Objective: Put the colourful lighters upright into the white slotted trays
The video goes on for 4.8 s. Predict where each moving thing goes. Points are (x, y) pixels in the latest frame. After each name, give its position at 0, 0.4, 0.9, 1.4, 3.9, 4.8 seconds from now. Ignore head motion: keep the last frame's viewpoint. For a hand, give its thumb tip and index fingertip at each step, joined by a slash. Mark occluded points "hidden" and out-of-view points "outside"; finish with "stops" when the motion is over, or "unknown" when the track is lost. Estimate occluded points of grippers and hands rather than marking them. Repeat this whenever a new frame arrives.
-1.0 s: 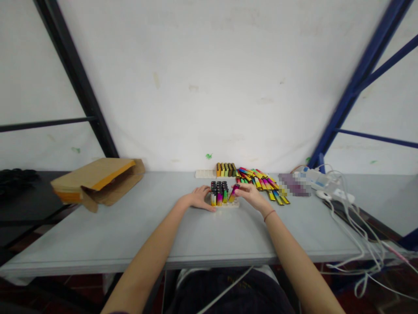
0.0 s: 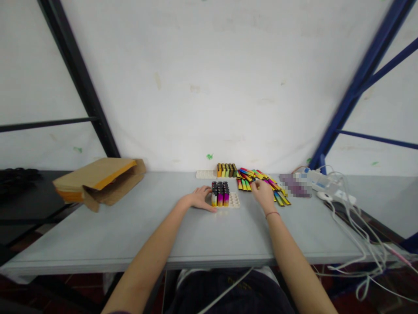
grey and yellow lighter: (269, 191) (266, 188) (264, 185) (255, 182) (246, 180) (231, 190)
right hand: (253, 184)/(252, 187) (267, 192)/(269, 192) (259, 185)/(260, 186) (255, 174)/(254, 183) (242, 182)/(240, 183) (234, 188)/(231, 186)

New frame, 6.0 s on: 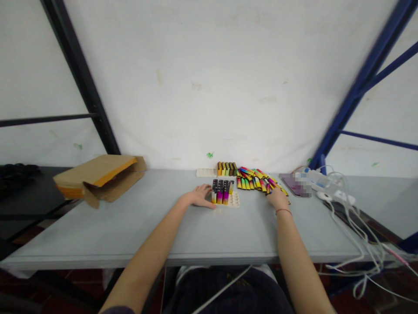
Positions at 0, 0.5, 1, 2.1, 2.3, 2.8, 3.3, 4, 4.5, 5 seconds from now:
blue and yellow lighter: (264, 188) (254, 181) (246, 183) (252, 185) (254, 185) (254, 186) (254, 185) (236, 187) (232, 189) (231, 189)
right hand: (270, 194)/(272, 193) (253, 177)/(249, 182) (240, 182)/(243, 182) (257, 175)/(252, 188) (258, 176)/(253, 187) (259, 177)/(254, 187) (258, 178)/(253, 187) (237, 184)/(236, 182) (232, 189)/(233, 183) (272, 190)/(278, 191)

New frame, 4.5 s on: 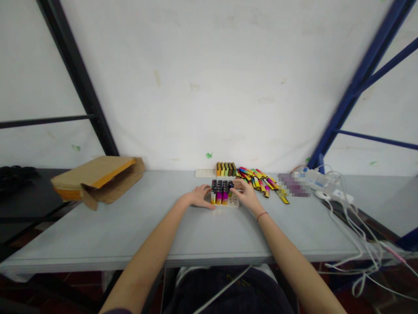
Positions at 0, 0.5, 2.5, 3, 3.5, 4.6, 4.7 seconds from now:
olive and yellow lighter: (283, 198) hidden (253, 185) (253, 185) hidden (233, 191) (232, 192)
right hand: (231, 190)/(232, 183) (271, 190)/(277, 190) (255, 176)/(252, 186) (256, 175)/(249, 184) unknown

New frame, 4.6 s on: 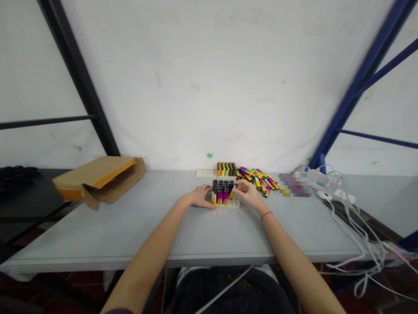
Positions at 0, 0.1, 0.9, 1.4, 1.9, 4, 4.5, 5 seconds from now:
grey and yellow lighter: (285, 192) (285, 192) (281, 192) (279, 191) (277, 190) hidden hidden (254, 184)
right hand: (233, 190)/(234, 186) (233, 189)/(234, 185) (277, 192)/(278, 191) (277, 193)/(283, 193) (277, 194)/(278, 194) unknown

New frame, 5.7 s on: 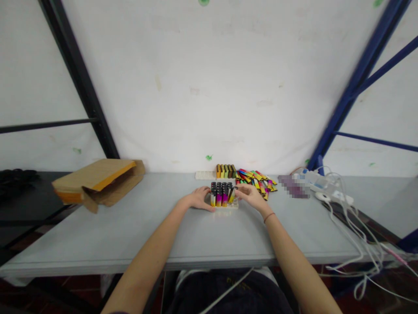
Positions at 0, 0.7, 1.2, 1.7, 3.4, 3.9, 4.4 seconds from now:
right hand: (235, 191)/(234, 189) (260, 184)/(259, 184) (265, 191)/(268, 194) (265, 182)/(264, 182) unknown

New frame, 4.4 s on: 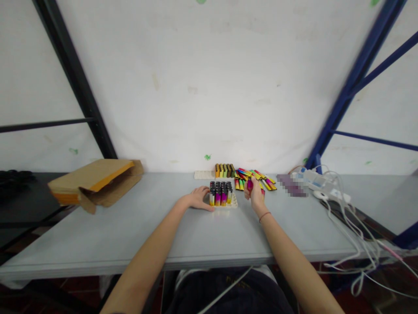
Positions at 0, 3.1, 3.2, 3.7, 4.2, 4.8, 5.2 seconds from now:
red and yellow lighter: hidden (257, 185) (256, 185) (256, 185) (252, 186) (236, 186) (234, 188)

